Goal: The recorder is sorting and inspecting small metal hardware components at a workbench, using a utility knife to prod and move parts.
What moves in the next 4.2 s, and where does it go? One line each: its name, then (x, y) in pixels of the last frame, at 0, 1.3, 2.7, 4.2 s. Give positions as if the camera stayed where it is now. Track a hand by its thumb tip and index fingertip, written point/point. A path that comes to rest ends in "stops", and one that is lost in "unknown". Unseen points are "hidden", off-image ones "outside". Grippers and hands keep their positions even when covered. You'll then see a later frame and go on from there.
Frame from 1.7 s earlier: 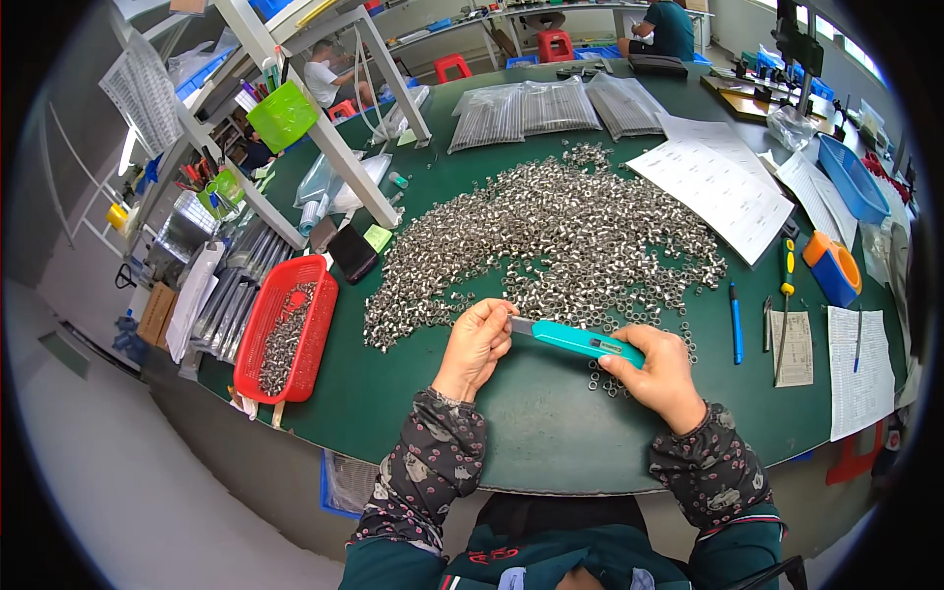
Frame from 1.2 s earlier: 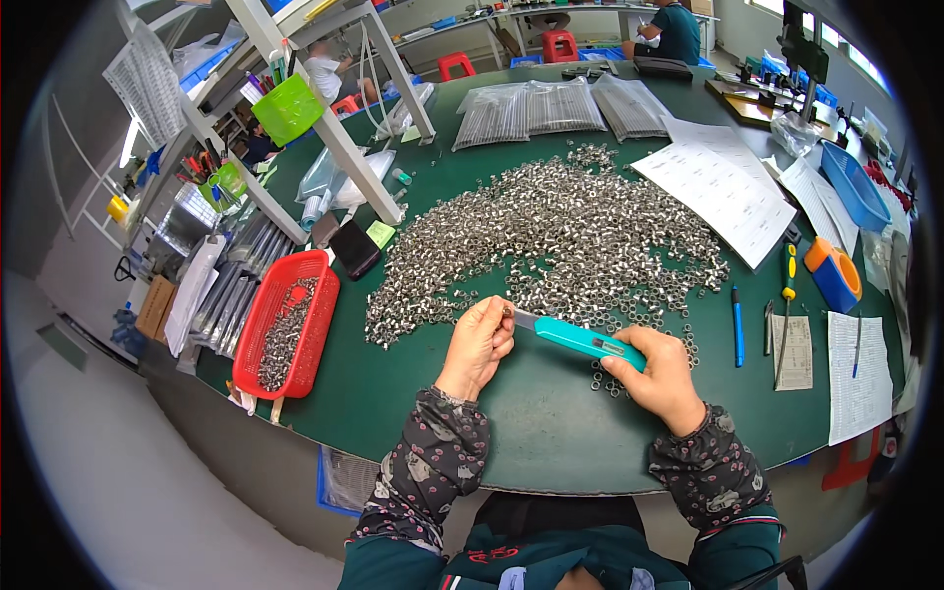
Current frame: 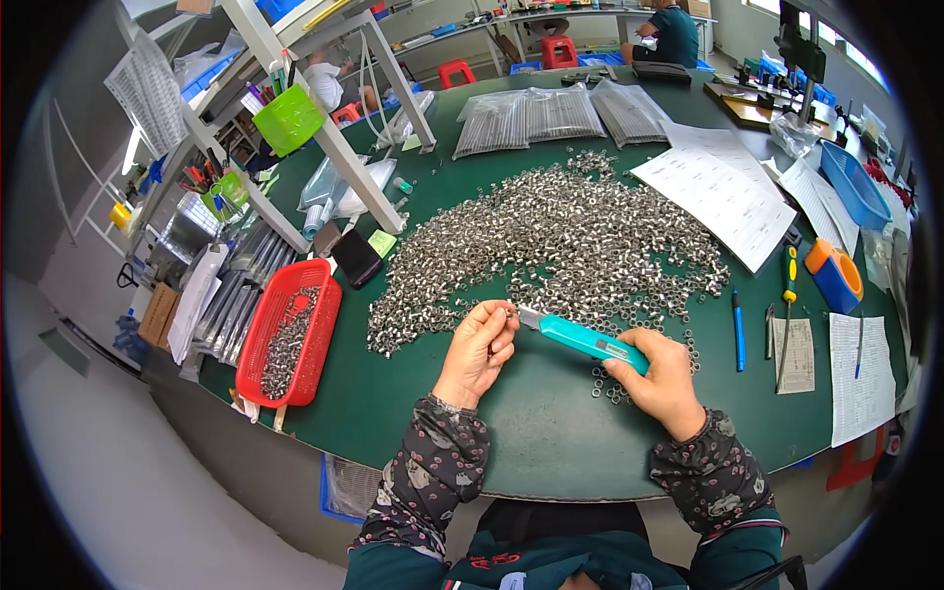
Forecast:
teal utility knife: (584, 339) (598, 318) (581, 345) (625, 288)
handful of small metal rings: (510, 314) (506, 323) (507, 322) (507, 341)
left hand: (498, 311)/(510, 306) (497, 308)/(513, 326) stops
right hand: (610, 365)/(621, 348) (622, 351)/(636, 333) (604, 371)/(613, 357) (640, 328)/(647, 320)

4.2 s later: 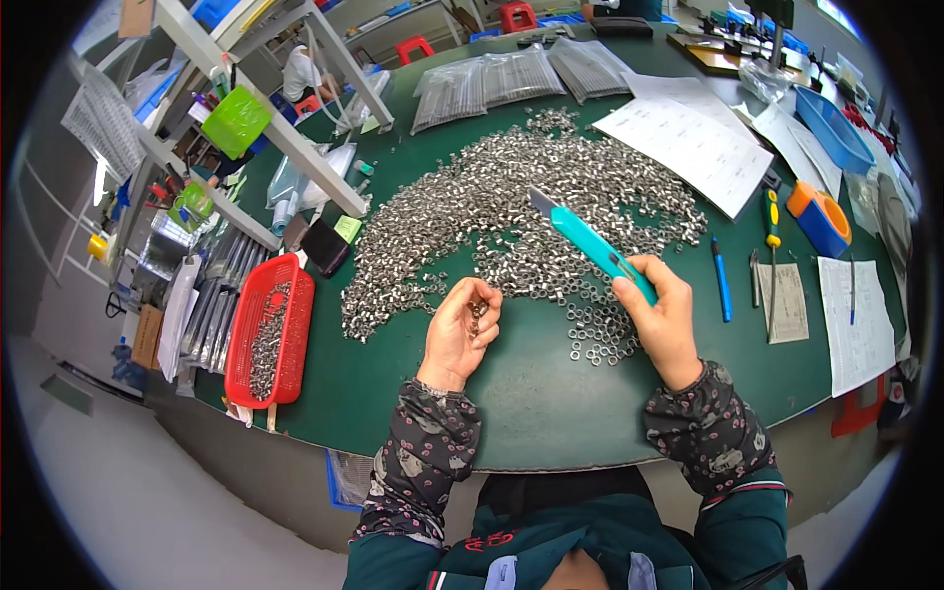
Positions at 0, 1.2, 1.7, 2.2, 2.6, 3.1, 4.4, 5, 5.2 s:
teal utility knife: (593, 245) (553, 306) (551, 313) (565, 285) (555, 330) (554, 302) (549, 311) stops
handful of small metal rings: (478, 311) (475, 283) (480, 295) (475, 295) (454, 287) (472, 279) (476, 293) stops
left hand: (469, 280)/(485, 293) (462, 281)/(473, 277) (467, 281)/(479, 284) (463, 278)/(479, 292) (444, 274)/(458, 270) (460, 281)/(468, 273) (462, 280)/(478, 286) stops
right hand: (613, 285)/(621, 276) (580, 328)/(589, 315) (581, 333)/(588, 326) (589, 319)/(600, 300) (590, 339)/(592, 316) (585, 326)/(593, 303) stops

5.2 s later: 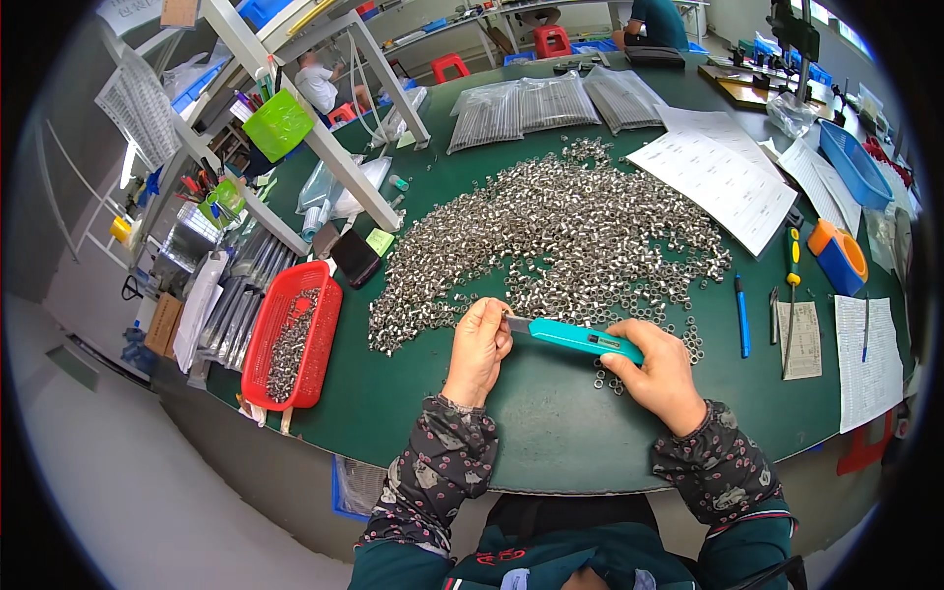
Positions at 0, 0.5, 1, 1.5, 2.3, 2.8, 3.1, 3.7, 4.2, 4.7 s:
teal utility knife: (577, 338) (577, 337) (578, 343) (578, 345) (585, 339) (587, 331) (580, 336) (590, 316) (582, 345) (582, 332)
handful of small metal rings: (504, 317) (503, 317) (503, 325) (505, 335) (516, 341) (503, 310) (502, 311) (500, 308) (485, 310) (505, 305)
left hand: (490, 300)/(505, 314) (490, 298)/(505, 320) (494, 298)/(503, 327) (505, 308)/(500, 339) (524, 324)/(503, 344) (491, 299)/(502, 310) (492, 306)/(500, 301) (493, 302)/(502, 301) (476, 295)/(493, 290) (497, 302)/(509, 296)
right hand: (608, 358)/(615, 337) (608, 358)/(615, 336) (606, 365)/(609, 346) (611, 361)/(617, 339) (630, 353)/(631, 326) (620, 354)/(628, 327) (608, 362)/(616, 340) (622, 344)/(633, 321) (615, 366)/(618, 340) (613, 357)/(615, 344)

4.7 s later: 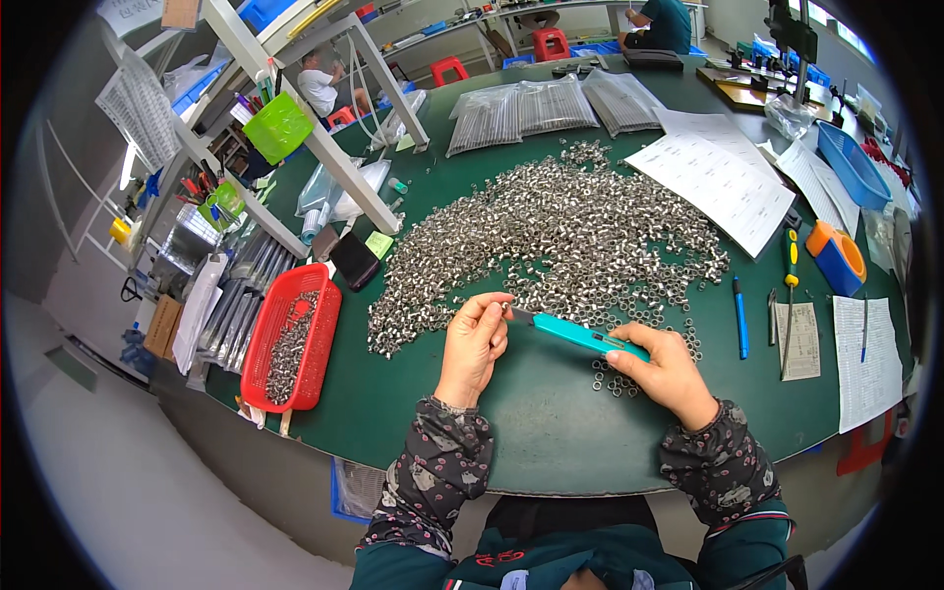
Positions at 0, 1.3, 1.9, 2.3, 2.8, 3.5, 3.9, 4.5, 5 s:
teal utility knife: (580, 335) (590, 316) (579, 334) (581, 336) (579, 337) (586, 325) (579, 335) (581, 333) (607, 296)
right hand: (610, 359)/(612, 346) (618, 346)/(628, 322) (609, 358)/(611, 345) (611, 360)/(614, 348) (606, 360)/(611, 345) (611, 351)/(621, 329) (607, 360)/(612, 342) (610, 358)/(616, 336) (631, 336)/(639, 313)

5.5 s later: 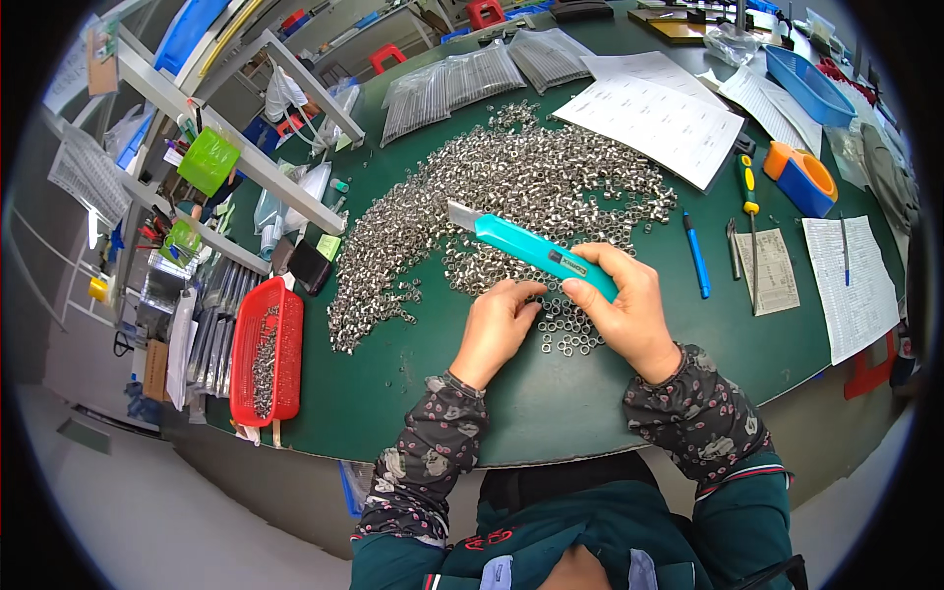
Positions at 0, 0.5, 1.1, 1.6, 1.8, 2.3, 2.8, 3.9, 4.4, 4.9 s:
teal utility knife: (534, 249) (522, 281) (519, 308) (530, 273) (523, 292) (521, 302) (520, 304) (522, 292) (520, 303) (522, 305)
handful of small metal rings: (531, 299) (449, 291) (446, 294) (443, 298) (442, 293) (441, 293) (443, 294) (441, 300) (444, 293) (451, 294)
left hand: (536, 308)/(538, 294) (442, 289)/(450, 283) (433, 287)/(447, 286) (430, 285)/(449, 289) (432, 286)/(445, 281) (431, 288)/(442, 277) (436, 288)/(446, 280) (434, 289)/(448, 286) (436, 288)/(451, 279) (440, 288)/(450, 290)
right hand: (567, 285)/(577, 258) (556, 306)/(563, 286) (550, 326)/(553, 312) (562, 302)/(569, 278) (555, 315)/(561, 290) (552, 324)/(556, 302) (551, 324)/(556, 303) (553, 316)/(559, 294) (550, 324)/(557, 305) (553, 323)/(558, 302)

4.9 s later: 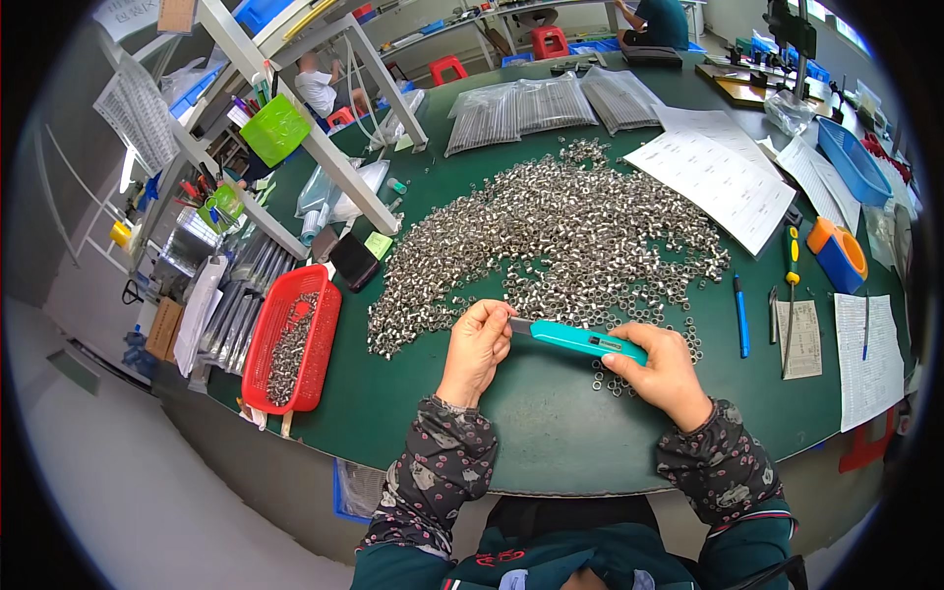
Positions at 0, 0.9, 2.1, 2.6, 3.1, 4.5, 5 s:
teal utility knife: (578, 339) (587, 317) (608, 294) (606, 288) (607, 284) (575, 340) (575, 341)
handful of small metal rings: (507, 317) (499, 316) (500, 320) (503, 338) hidden (496, 318) (499, 318)
left hand: (498, 309)/(507, 313) (490, 305)/(505, 308) (495, 309)/(505, 306) (498, 306)/(510, 319) (580, 337)/(580, 325) (484, 309)/(500, 308) (488, 310)/(502, 307)
right hand: (606, 361)/(613, 341) (612, 352)/(622, 327) (630, 332)/(639, 311) (631, 321)/(636, 306) (629, 321)/(637, 300) (602, 364)/(607, 347) (601, 364)/(608, 349)

